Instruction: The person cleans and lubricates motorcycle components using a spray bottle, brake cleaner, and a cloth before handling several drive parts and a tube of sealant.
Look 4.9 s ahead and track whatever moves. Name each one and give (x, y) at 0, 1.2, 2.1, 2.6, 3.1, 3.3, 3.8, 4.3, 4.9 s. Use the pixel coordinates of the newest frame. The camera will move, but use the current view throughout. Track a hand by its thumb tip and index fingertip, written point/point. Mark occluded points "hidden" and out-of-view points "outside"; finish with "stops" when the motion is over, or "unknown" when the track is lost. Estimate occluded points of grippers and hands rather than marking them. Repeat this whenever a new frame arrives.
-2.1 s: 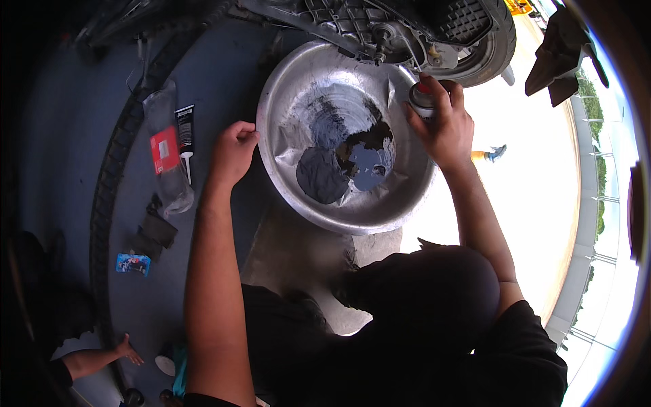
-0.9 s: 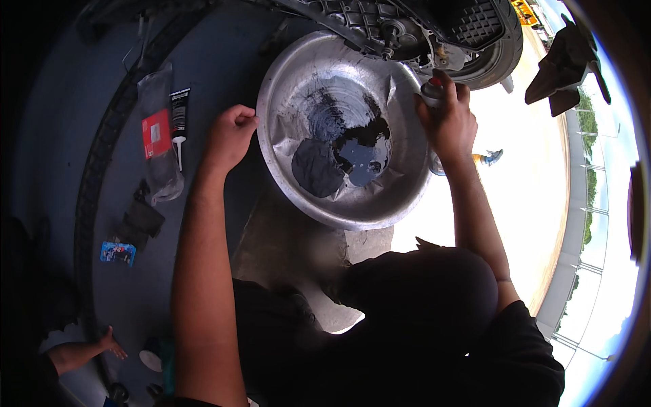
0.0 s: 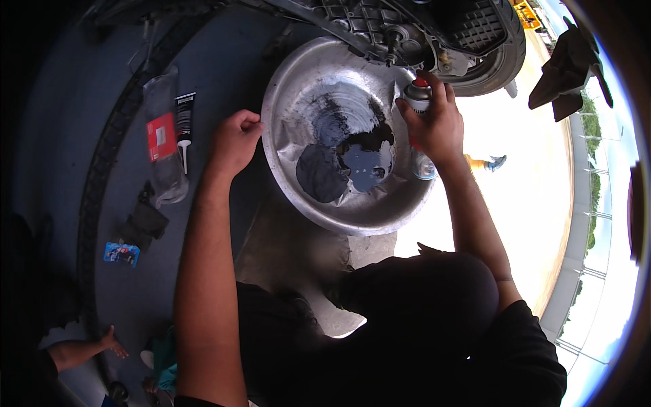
red-capped aerosol brake cleaner can: (420, 124) (428, 117) (428, 116) (432, 121) (436, 120) (437, 121) (432, 125) (397, 98) (450, 131)
right hand: (401, 104)/(421, 75) (407, 97)/(428, 65) (408, 83)/(428, 53) (418, 89)/(439, 66) (421, 90)/(442, 68) (423, 88)/(444, 66) (421, 94)/(441, 70) (377, 80)/(398, 46) (437, 103)/(457, 79)

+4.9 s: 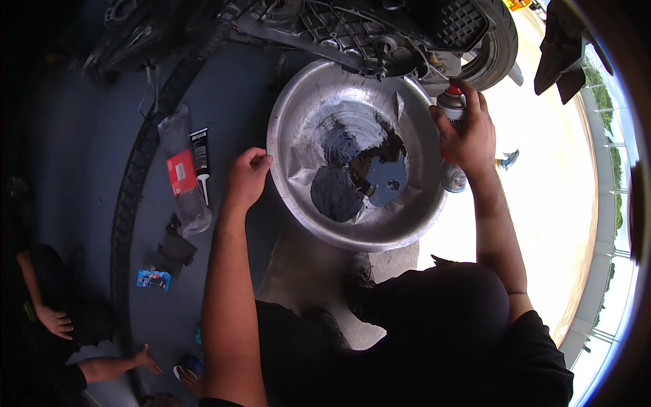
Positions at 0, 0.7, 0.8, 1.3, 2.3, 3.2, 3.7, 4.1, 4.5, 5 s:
red-capped aerosol brake cleaner can: (451, 137) (440, 126) (438, 126) (442, 138) (423, 128) (428, 124) (415, 139) (374, 129) (375, 118) (493, 215)
right hand: (433, 111)/(450, 82) (423, 110)/(435, 81) (422, 110)/(434, 82) (426, 116)/(441, 87) (407, 111)/(424, 84) (410, 107)/(425, 80) (397, 119)/(411, 89) (363, 132)/(366, 103) (368, 126)/(372, 95) (488, 200)/(517, 179)

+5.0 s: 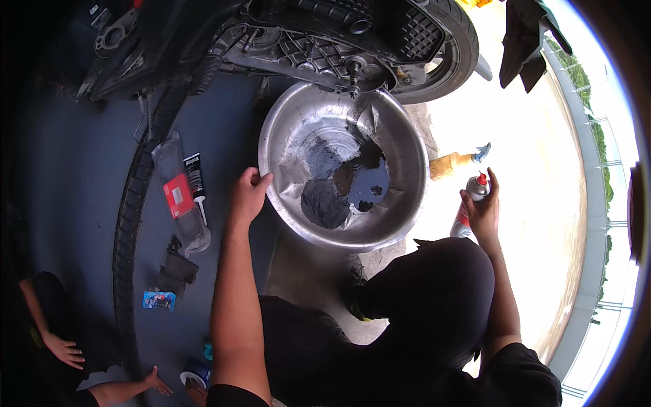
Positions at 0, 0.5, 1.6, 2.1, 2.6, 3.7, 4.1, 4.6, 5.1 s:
red-capped aerosol brake cleaner can: (470, 206) (456, 209) hidden hidden hidden hidden hidden hidden hidden
teal cloth: (209, 352) (209, 352) (209, 352) (241, 329) (212, 215) (206, 229) (210, 219) (174, 240) (188, 226)
left hand: (271, 175)/(265, 179) (256, 179)/(253, 183) (208, 311)/(196, 309) (226, 337)/(225, 330) (213, 191)/(183, 161) (185, 190)/(147, 175) (210, 160)/(160, 155) (121, 209)/(121, 201) (258, 210)/(215, 164)
right hand: (464, 193)/(489, 170) (458, 217)/(480, 191) (326, 197)/(298, 190) (224, 296)/(223, 292) (189, 132)/(165, 139) (192, 145)/(177, 133) (201, 126)/(185, 117) (148, 195)/(149, 183) (176, 144)/(150, 143)

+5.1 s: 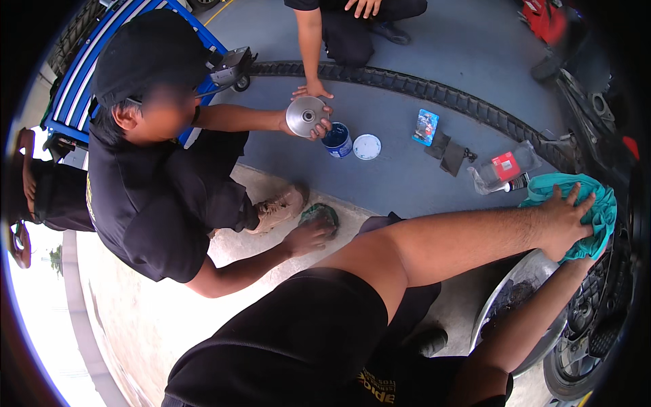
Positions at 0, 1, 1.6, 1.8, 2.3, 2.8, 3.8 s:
teal cloth: (580, 212) (440, 231) (484, 214) (463, 174) (453, 176) (509, 204) (544, 208)
round silver variator pulley: (307, 116) (307, 116) (401, 141) (396, 140) (427, 138) (455, 131) (497, 148)
left hand: (557, 250)/(583, 224) (347, 111)/(340, 106) (417, 113)/(420, 125) (406, 121)/(404, 125) (453, 137)/(437, 133) (497, 128)/(493, 129) (532, 147)/(525, 146)
right hand: (598, 204)/(591, 178) (432, 235)/(442, 236) (503, 195)/(494, 185) (471, 170)/(467, 144) (443, 149)/(448, 144) (487, 157)/(499, 151) (518, 170)/(527, 167)

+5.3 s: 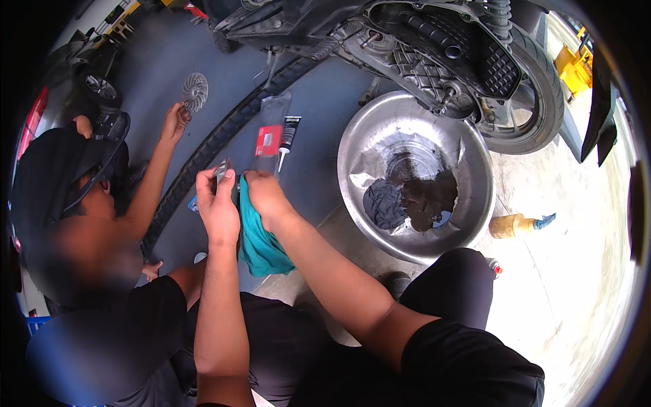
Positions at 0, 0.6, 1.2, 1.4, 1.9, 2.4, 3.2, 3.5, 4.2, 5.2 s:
teal cloth: (260, 236) (265, 225) (306, 188) (288, 225) (273, 248) stops
round silver variator pulley: (228, 185) (229, 192) (212, 187) (212, 188) (227, 181) (245, 171) (243, 149) (245, 146) (344, 91) (354, 60)
left hand: (228, 170)/(225, 171) (212, 173)/(215, 175) (176, 180)/(200, 165) (172, 184)/(203, 163) (205, 161)/(227, 154) (252, 184)/(242, 165) (243, 160)/(239, 145) (236, 154)/(237, 143) (336, 95)/(321, 92) (364, 69)/(358, 69)
right hand: (246, 170)/(241, 181) (254, 168)/(247, 174) (260, 177)/(256, 184) (243, 210)/(239, 214) (246, 153)/(236, 152) (280, 148)/(252, 147) (269, 137)/(259, 135) (258, 148)/(262, 140) (346, 95)/(351, 98) (366, 58)/(377, 52)

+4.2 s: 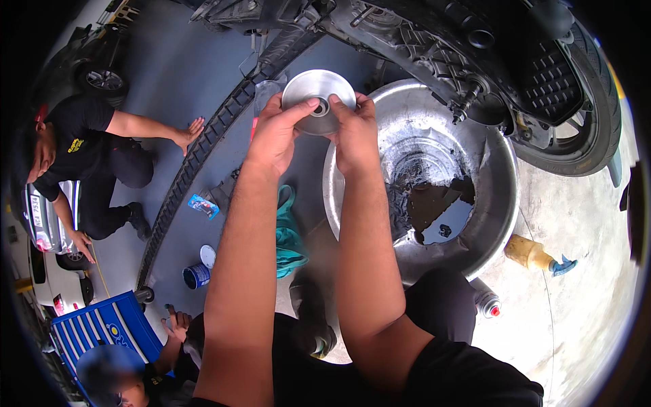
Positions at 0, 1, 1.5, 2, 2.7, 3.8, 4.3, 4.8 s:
teal cloth: (289, 239) (289, 239) (289, 239) (289, 239) (289, 239) (289, 239) (253, 196) (323, 84)
round silver variator pulley: (318, 102) (342, 46) (349, 31) (350, 29) (373, 11) hidden (371, 12) (371, 12)
left hand: (316, 100)/(304, 91) (363, 53)/(358, 52) (361, 34)/(355, 34) (363, 37)/(354, 33) (383, 16)/(376, 13) (281, 231)/(281, 211) (212, 155)/(233, 153) (282, 83)/(315, 72)
right hand: (334, 95)/(345, 95) (365, 39)/(381, 29) (369, 25)/(382, 15) (367, 23)/(377, 14) (426, 194)/(427, 172) (401, 214)/(395, 180) (418, 211)/(422, 178) (429, 216)/(435, 183)

